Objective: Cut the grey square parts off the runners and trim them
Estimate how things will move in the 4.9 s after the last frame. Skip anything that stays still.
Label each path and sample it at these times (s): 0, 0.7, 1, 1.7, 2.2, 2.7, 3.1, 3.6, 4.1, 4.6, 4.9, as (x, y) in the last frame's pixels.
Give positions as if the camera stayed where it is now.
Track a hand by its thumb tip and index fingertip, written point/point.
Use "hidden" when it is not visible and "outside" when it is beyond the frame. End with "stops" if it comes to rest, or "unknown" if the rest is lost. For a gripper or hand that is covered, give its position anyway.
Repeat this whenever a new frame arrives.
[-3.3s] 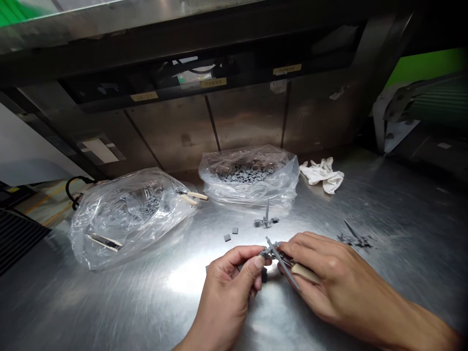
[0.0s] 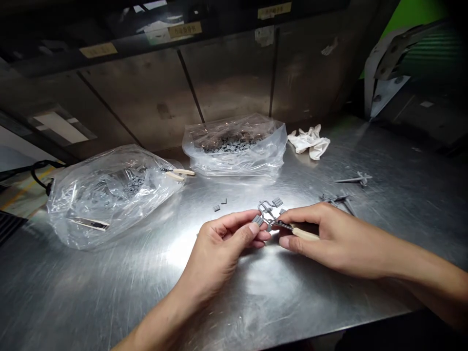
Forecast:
cream-handled cutters: (294, 230) (297, 232) (296, 231) (297, 232) (283, 211) (291, 197) (301, 196) (294, 248) (291, 246) (291, 244) (287, 242)
grey plastic runner: (268, 214) (269, 213) (270, 214) (269, 217) (273, 220) (272, 222) (276, 232) (260, 211) (265, 219) (268, 219) (264, 222)
left hand: (262, 223)/(264, 214) (263, 224)/(266, 215) (264, 225)/(266, 215) (265, 225)/(264, 221) (253, 231)/(261, 227) (262, 222)/(269, 215) (265, 229)/(266, 222) (256, 221)/(252, 215) (259, 226)/(251, 216) (262, 228)/(253, 217) (261, 224)/(252, 215)
right hand: (282, 240)/(260, 233) (284, 240)/(259, 232) (283, 238)/(262, 233) (291, 238)/(285, 248) (283, 220)/(274, 214) (274, 213)/(274, 208) (280, 209)/(277, 203) (276, 254)/(279, 266) (278, 251)/(276, 257) (280, 248)/(276, 255) (280, 247)/(283, 261)

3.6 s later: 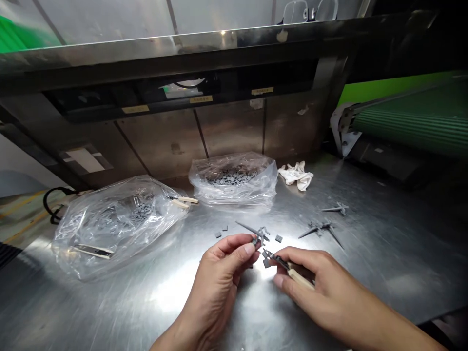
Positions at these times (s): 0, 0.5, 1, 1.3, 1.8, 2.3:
cream-handled cutters: (289, 270) (287, 268) (287, 266) (283, 265) (295, 259) (331, 217)
grey plastic runner: (339, 209) (339, 209) (339, 209) (339, 209) (339, 209) (322, 219)
grey plastic runner: (260, 237) (264, 244) (266, 244) (264, 247) (282, 245) (320, 222)
left hand: (257, 245)/(253, 240) (259, 249)/(252, 241) (261, 250)/(254, 241) (260, 247)/(253, 240) (260, 249)/(253, 241) (245, 242)/(249, 238)
right hand: (274, 275)/(277, 288) (276, 273)/(275, 279) (277, 271)/(275, 278) (278, 270)/(281, 284) (278, 258)/(279, 269) (342, 226)/(332, 219)

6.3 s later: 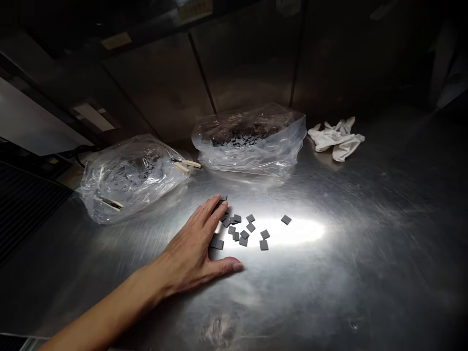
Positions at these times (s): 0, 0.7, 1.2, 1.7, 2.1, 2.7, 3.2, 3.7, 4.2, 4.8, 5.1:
cream-handled cutters: hidden hidden (286, 227) (275, 215) (276, 215) (281, 198) (279, 189) (256, 208) (245, 213) stops
pile of grey square parts: (238, 230) (245, 232) (234, 253) (234, 244) (241, 244) (248, 243) (238, 247) stops
grey square part: hidden hidden hidden hidden hidden hidden (245, 219) (229, 209) (229, 212) stops
left hand: (235, 266)/(227, 203) (257, 272)/(255, 212) (238, 279)/(237, 223) (234, 270)/(231, 225) (249, 270)/(241, 215) (241, 234)/(260, 232) (246, 218)/(251, 220) (227, 209)/(227, 207) (231, 213)/(233, 207) (233, 216)/(236, 212) (232, 217)/(234, 208)

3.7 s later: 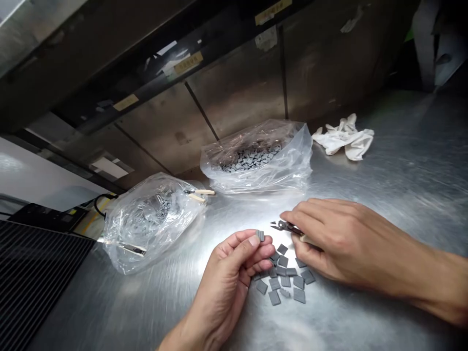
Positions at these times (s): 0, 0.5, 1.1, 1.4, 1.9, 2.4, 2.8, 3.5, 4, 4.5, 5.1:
cream-handled cutters: (290, 229) (279, 237) (280, 239) (281, 239) (287, 234) (282, 242) (281, 243) (288, 236) (285, 248) (285, 251) (289, 236)
grey square part: (260, 236) (263, 239) (264, 242) (264, 241) (265, 240) (267, 241) (268, 242) (266, 242) (268, 246) (271, 249) (263, 243)
left hand: (259, 236)/(258, 233) (266, 240)/(265, 233) (269, 244)/(268, 237) (267, 245)/(265, 233) (270, 246)/(264, 230) (272, 249)/(267, 231) (271, 250)/(266, 233) (272, 250)/(267, 233) (277, 252)/(270, 235) (281, 255)/(275, 239) (271, 249)/(266, 238)
right hand: (298, 233)/(282, 224) (291, 238)/(278, 232) (290, 241)/(275, 228) (290, 243)/(277, 231) (290, 236)/(285, 231) (286, 243)/(283, 241) (287, 247)/(280, 239) (290, 240)/(284, 237) (289, 251)/(286, 250) (293, 254)/(290, 254) (295, 239)/(290, 240)

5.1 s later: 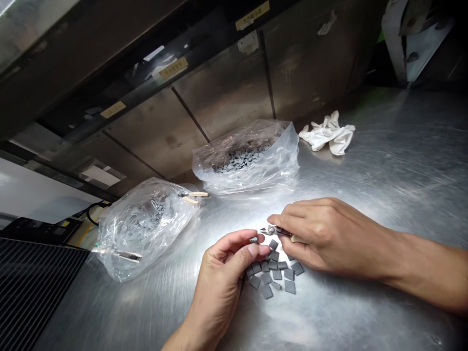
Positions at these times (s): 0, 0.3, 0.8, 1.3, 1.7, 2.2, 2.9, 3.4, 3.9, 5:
cream-handled cutters: (279, 231) (278, 236) (277, 244) (276, 243) (277, 245) (277, 245) (278, 246) (277, 244) (290, 223) (282, 241)
grey square part: (254, 240) (254, 242) (260, 247) (260, 248) (261, 248) (261, 250) (261, 250) (261, 248) (256, 241) (239, 233)
left hand: (260, 245)/(256, 234) (262, 244)/(259, 233) (264, 250)/(267, 239) (264, 251)/(269, 241) (263, 252)/(271, 243) (262, 252)/(273, 246) (262, 252)/(273, 245) (262, 253)/(270, 245) (261, 245)/(261, 235) (240, 233)/(240, 234)
right hand: (283, 233)/(280, 235) (284, 238)/(279, 241) (283, 244)/(283, 246) (283, 245)/(284, 247) (286, 246)/(285, 247) (285, 247)/(285, 248) (285, 249)/(285, 248) (282, 243)/(285, 247) (289, 227)/(279, 231) (283, 245)/(274, 249)

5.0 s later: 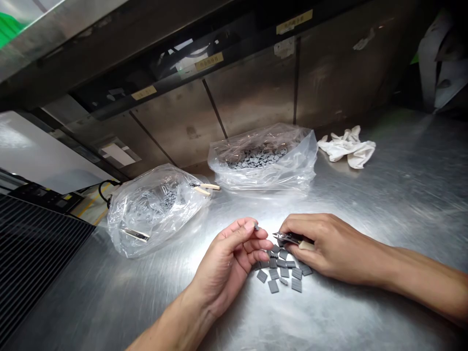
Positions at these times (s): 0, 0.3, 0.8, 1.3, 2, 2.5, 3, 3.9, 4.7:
cream-handled cutters: (294, 240) (294, 240) (294, 241) (296, 241) (302, 231) (302, 228) (303, 230) (288, 233) (287, 235)
left hand: (257, 225)/(257, 226) (255, 226)/(255, 229) (256, 226)/(257, 230) (258, 230)/(265, 226) (261, 231)/(261, 231) (275, 240)/(277, 231) (275, 237)/(272, 227) (281, 234)/(283, 229) (276, 235)/(281, 230)
right hand: (294, 244)/(285, 247) (296, 246)/(287, 249) (294, 247)/(284, 248) (292, 245)/(283, 248) (285, 237)/(280, 237) (281, 235)/(277, 235) (299, 233)/(284, 228) (292, 235)/(287, 235) (293, 236)/(281, 229)

